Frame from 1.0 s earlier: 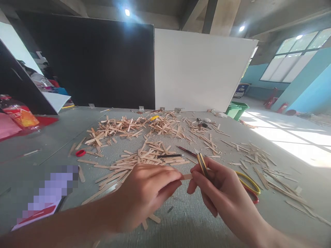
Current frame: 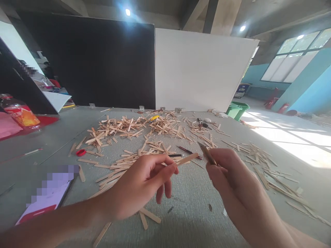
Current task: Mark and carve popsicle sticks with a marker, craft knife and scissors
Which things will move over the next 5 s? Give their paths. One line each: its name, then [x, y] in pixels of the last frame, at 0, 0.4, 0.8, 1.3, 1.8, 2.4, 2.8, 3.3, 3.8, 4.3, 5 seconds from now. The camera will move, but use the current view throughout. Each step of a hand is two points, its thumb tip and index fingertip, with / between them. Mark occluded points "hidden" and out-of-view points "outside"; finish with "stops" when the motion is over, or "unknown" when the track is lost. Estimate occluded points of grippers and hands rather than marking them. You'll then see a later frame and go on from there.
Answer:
craft knife: [208, 156] [209, 183] [208, 185] [203, 181] [202, 178] [207, 186] [192, 173] [208, 192] [206, 184] [204, 186] [200, 183]
notched popsicle stick: [184, 161] [183, 156] [184, 159] [183, 178] [165, 153] [177, 158] [179, 160] [181, 160] [180, 158] [177, 157] [177, 160]
left hand: [181, 164]/[178, 178] [179, 165]/[173, 182] [177, 162]/[176, 182] [183, 176]/[168, 191] [178, 162]/[174, 172] [181, 174]/[168, 196] [178, 174]/[166, 195] [172, 177]/[170, 189] [170, 174]/[169, 186] [177, 172]/[171, 190] [170, 176]/[167, 187]
right hand: [209, 164]/[202, 159] [212, 187]/[194, 166] [209, 188]/[191, 170] [195, 181]/[199, 196] [200, 181]/[189, 169] [206, 185]/[189, 164] [211, 193]/[192, 168] [206, 190]/[189, 171] [201, 180]/[184, 169] [197, 183]/[183, 167] [200, 180]/[183, 166]

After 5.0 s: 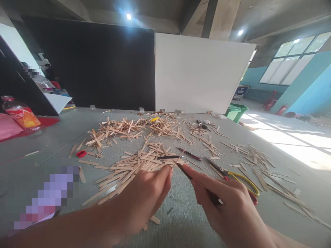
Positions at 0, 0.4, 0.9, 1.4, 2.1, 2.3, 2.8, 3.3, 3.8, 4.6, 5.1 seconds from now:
craft knife: [199, 184] [200, 180] [202, 178] [204, 178] [209, 177] [190, 172] [196, 161] [189, 164] [188, 161] [189, 160] [185, 165]
notched popsicle stick: [176, 161] [176, 161] [181, 165] [182, 169] [182, 166] [181, 165] [186, 178] [181, 177] [184, 177] [181, 176] [179, 180]
left hand: [169, 177]/[167, 188] [181, 178]/[171, 194] [180, 177]/[170, 198] [184, 179]/[176, 199] [188, 177]/[180, 196] [186, 173]/[181, 191] [192, 184]/[184, 204] [180, 182]/[183, 169] [179, 186]/[183, 188] [176, 173]/[176, 180] [182, 175]/[179, 187]
right hand: [199, 181]/[182, 167] [195, 179]/[181, 165] [204, 178]/[186, 167] [203, 177]/[190, 170] [207, 176]/[189, 169] [216, 186]/[190, 170] [192, 167]/[191, 169] [186, 169]/[192, 173] [187, 166]/[191, 172] [188, 166]/[193, 171] [186, 173]/[187, 179]

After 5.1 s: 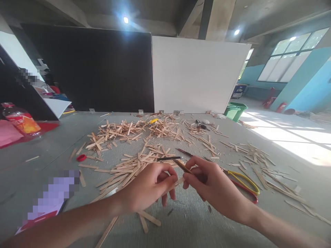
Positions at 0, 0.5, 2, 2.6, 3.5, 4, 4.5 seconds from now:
craft knife: [184, 167] [183, 170] [179, 173] [184, 172] [186, 170] [185, 171] [184, 175]
notched popsicle stick: [178, 182] [175, 172] [173, 177] [175, 169] [172, 171] stops
left hand: [181, 177]/[178, 188] [176, 168]/[174, 175] [178, 176]/[174, 184] [176, 171]/[172, 178] [175, 173]/[176, 174] [176, 174]/[175, 175] [176, 173]/[172, 175]
right hand: [185, 174]/[186, 180] [182, 172]/[180, 174] [181, 175]/[177, 177] [181, 172]/[180, 175] [182, 170]/[183, 175] [182, 173]/[183, 179] [180, 176]/[184, 182]

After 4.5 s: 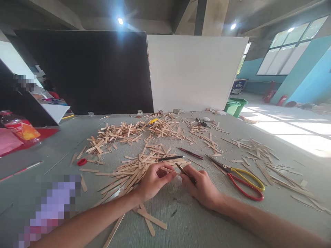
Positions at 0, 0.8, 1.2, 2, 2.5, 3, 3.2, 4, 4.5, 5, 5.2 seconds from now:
craft knife: [186, 174] [185, 176] [184, 175] [184, 172] [191, 165] [190, 163] [190, 164] [188, 167] stops
notched popsicle stick: [173, 172] [170, 161] [169, 161] [167, 160] [176, 171] [178, 173] [177, 173] [179, 175] hidden hidden hidden
left hand: [178, 173]/[174, 175] [174, 169]/[172, 164] [173, 170]/[173, 163] [173, 166]/[170, 161] [178, 176]/[184, 177] [174, 178]/[181, 179] [174, 177]/[179, 177] [171, 176]/[174, 178] [172, 176]/[173, 182] [171, 176]/[172, 173] [170, 176]/[171, 178]
right hand: [182, 175]/[186, 181] [184, 176]/[175, 169] [183, 176]/[174, 170] [184, 175]/[176, 169] [184, 167]/[189, 175] [184, 166]/[190, 174] [184, 166]/[190, 174] [183, 170]/[190, 177] stops

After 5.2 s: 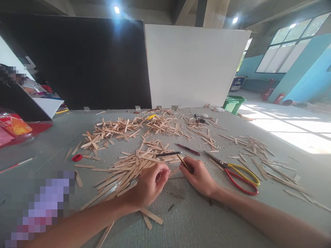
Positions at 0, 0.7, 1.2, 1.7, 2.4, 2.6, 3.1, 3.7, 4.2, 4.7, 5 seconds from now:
craft knife: [185, 164] [187, 162] [186, 162] [185, 165] [182, 169] [182, 170] [186, 167] [192, 161] stops
black marker: [169, 154] [169, 154] [169, 154] [169, 154] [169, 154] [169, 154] [169, 154] [169, 154] [168, 151] [200, 166] [200, 168]
plain popsicle stick: hidden [151, 176] [151, 176] [151, 176] [151, 176] [151, 176] [151, 176] [171, 193] [173, 187] [177, 188] [177, 188]
left hand: [168, 172]/[169, 174] [161, 150]/[163, 154] [145, 143]/[150, 143] [149, 158]/[146, 161] [138, 166]/[137, 166] [142, 163]/[138, 163] [156, 168]/[158, 165] [165, 193]/[170, 193] [166, 180]/[165, 183] [170, 182]/[173, 183] [171, 181]/[174, 187]
right hand: [180, 166]/[188, 173] [182, 163]/[180, 164] [183, 164]/[181, 165] [182, 166]/[180, 168] [182, 170]/[181, 176] [183, 170]/[181, 176] [183, 166]/[179, 156] [202, 164]/[196, 162] [182, 149]/[179, 152] [188, 161]/[190, 163] [184, 170]/[187, 172]

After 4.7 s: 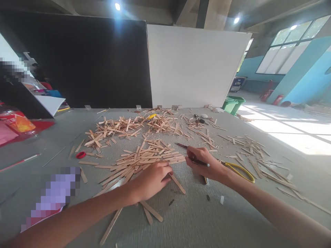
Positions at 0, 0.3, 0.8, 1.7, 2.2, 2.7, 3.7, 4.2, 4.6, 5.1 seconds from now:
black marker: [200, 163] [199, 164] [202, 164] [197, 172] [196, 173] [196, 172] [195, 173] [195, 173] [206, 162] [198, 171]
left hand: [170, 178]/[173, 179] [171, 177]/[174, 183] [171, 183]/[174, 187] [167, 185]/[174, 190] [167, 188]/[172, 184] [166, 186]/[172, 186] [169, 186]/[170, 182] [169, 186]/[170, 181] [169, 176]/[171, 180] [172, 185]/[173, 184]
right hand: [188, 159]/[189, 161] [184, 168]/[187, 169] [179, 175]/[190, 177] [175, 178]/[185, 184] [175, 179]/[184, 185] [174, 179]/[185, 185] [174, 179]/[185, 185] [173, 180]/[185, 185] [180, 161]/[188, 168] [175, 176]/[186, 182]

